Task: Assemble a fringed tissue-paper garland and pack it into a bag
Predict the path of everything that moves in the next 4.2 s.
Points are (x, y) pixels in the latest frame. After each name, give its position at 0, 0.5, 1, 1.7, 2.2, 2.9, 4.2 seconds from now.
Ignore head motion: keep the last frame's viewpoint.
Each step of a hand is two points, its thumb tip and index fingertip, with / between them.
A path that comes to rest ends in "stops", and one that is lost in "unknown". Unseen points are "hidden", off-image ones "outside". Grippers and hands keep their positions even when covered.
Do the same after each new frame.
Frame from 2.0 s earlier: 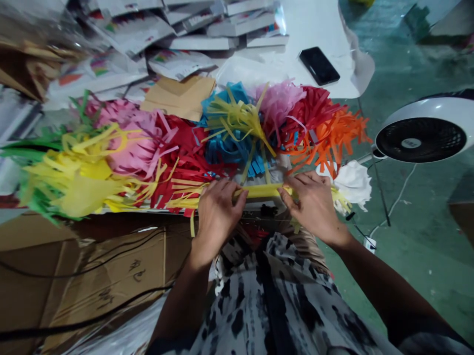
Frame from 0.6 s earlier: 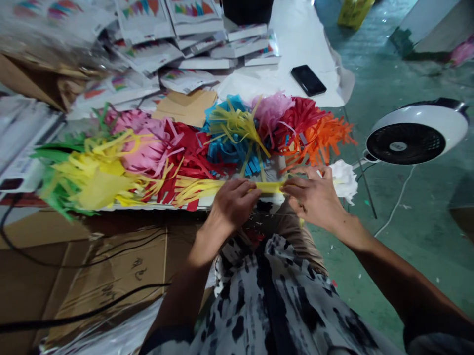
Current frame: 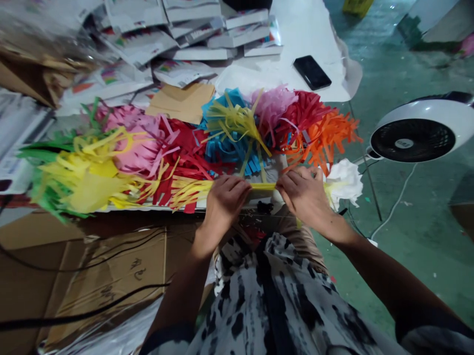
yellow fringed tissue-paper tassel: (262, 186) (260, 185) (249, 186) (260, 185) (261, 184) (261, 184) (259, 180)
left hand: (250, 189)/(251, 189) (248, 183)/(242, 187) (227, 183)/(224, 183) (260, 186)/(258, 188) (261, 186)/(257, 184) (258, 182)/(252, 183) (253, 184)/(254, 191)
right hand: (280, 185)/(279, 187) (279, 181)/(277, 181) (278, 193)/(267, 190) (269, 185)/(268, 187) (268, 182)/(268, 185) (271, 179)/(272, 183) (268, 180)/(267, 181)

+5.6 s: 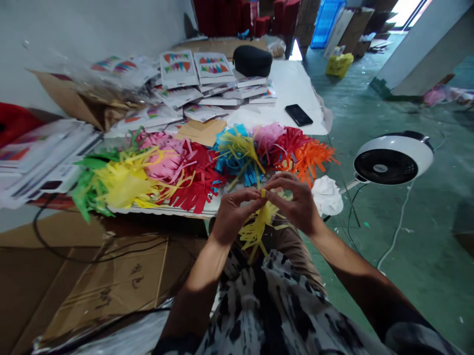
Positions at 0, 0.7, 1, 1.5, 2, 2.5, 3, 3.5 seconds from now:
yellow fringed tissue-paper tassel: (258, 217) (250, 221) (241, 212) (238, 209) (235, 209) (241, 223) (247, 222) (247, 216)
left hand: (267, 199)/(264, 201) (264, 194)/(263, 196) (246, 185)/(245, 189) (239, 182)/(236, 187) (233, 182)/(232, 188) (248, 197)/(245, 195) (255, 205)/(251, 205) (256, 209)/(254, 210)
right hand: (265, 191)/(263, 190) (261, 186)/(261, 189) (250, 159)/(248, 161) (254, 124)/(253, 125) (248, 117)/(247, 123) (255, 191)/(247, 190) (264, 200)/(257, 200) (265, 204)/(262, 207)

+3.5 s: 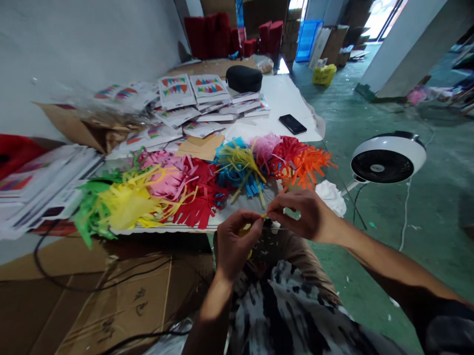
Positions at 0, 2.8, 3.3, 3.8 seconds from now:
yellow fringed tissue-paper tassel: (253, 227) (230, 161) stops
left hand: (263, 220)/(261, 221) (92, 192)/(88, 186) (108, 187)/(113, 181) (103, 182)/(105, 186)

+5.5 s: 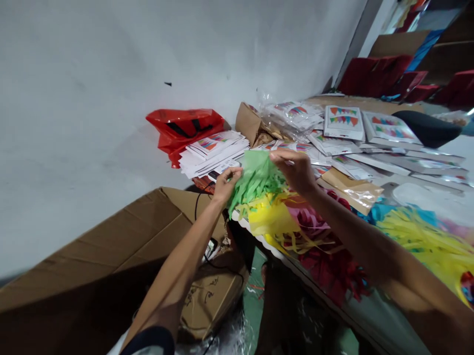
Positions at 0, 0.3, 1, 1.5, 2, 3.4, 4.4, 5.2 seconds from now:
green fringed tissue-paper sheet: (258, 168) (326, 166) (283, 194) (285, 200) (284, 199) (369, 158) hidden hidden
left hand: (243, 172)/(242, 172) (250, 182)/(249, 171) (255, 177)/(255, 173) (249, 173)/(249, 173) (245, 178)/(244, 178) (224, 179)/(226, 176) unknown
right hand: (273, 155)/(269, 163) (353, 151)/(349, 159) (270, 179)/(271, 174) (269, 178)/(268, 180) (269, 172)/(267, 176) (378, 93)/(349, 102) unknown

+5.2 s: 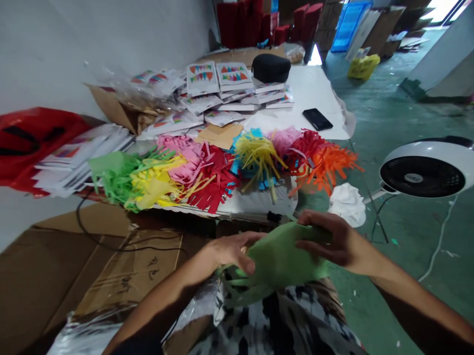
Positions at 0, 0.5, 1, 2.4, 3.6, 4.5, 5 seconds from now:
green fringed tissue-paper sheet: (281, 256) (264, 207) (259, 208) (276, 209) (273, 205) (272, 204) (266, 205)
left hand: (253, 276)/(276, 255) (246, 205)/(234, 184) (277, 246)/(280, 218) (268, 227)/(279, 220) (259, 213)/(259, 215) (256, 203)/(251, 210) (256, 202)/(248, 211)
right hand: (297, 248)/(304, 240) (283, 202)/(282, 184) (265, 195)/(258, 184) (291, 219)/(284, 194) (289, 211)/(288, 215) unknown

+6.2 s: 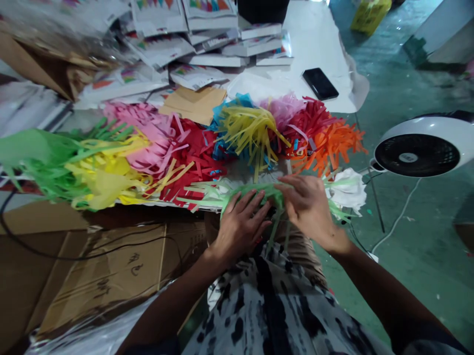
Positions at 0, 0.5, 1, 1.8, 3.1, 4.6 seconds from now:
green fringed tissue-paper sheet: (267, 195) (251, 196) (267, 195) (265, 199) (261, 195) (259, 193)
left hand: (268, 221)/(275, 202) (219, 203)/(219, 201) (260, 206)/(268, 199) (252, 211)/(260, 204) (251, 207)/(262, 203) (245, 193)/(243, 197)
right hand: (284, 196)/(273, 188) (281, 205)/(273, 200) (277, 198)/(271, 191) (280, 208)/(272, 204) (276, 207)/(262, 197) (275, 185)/(279, 189)

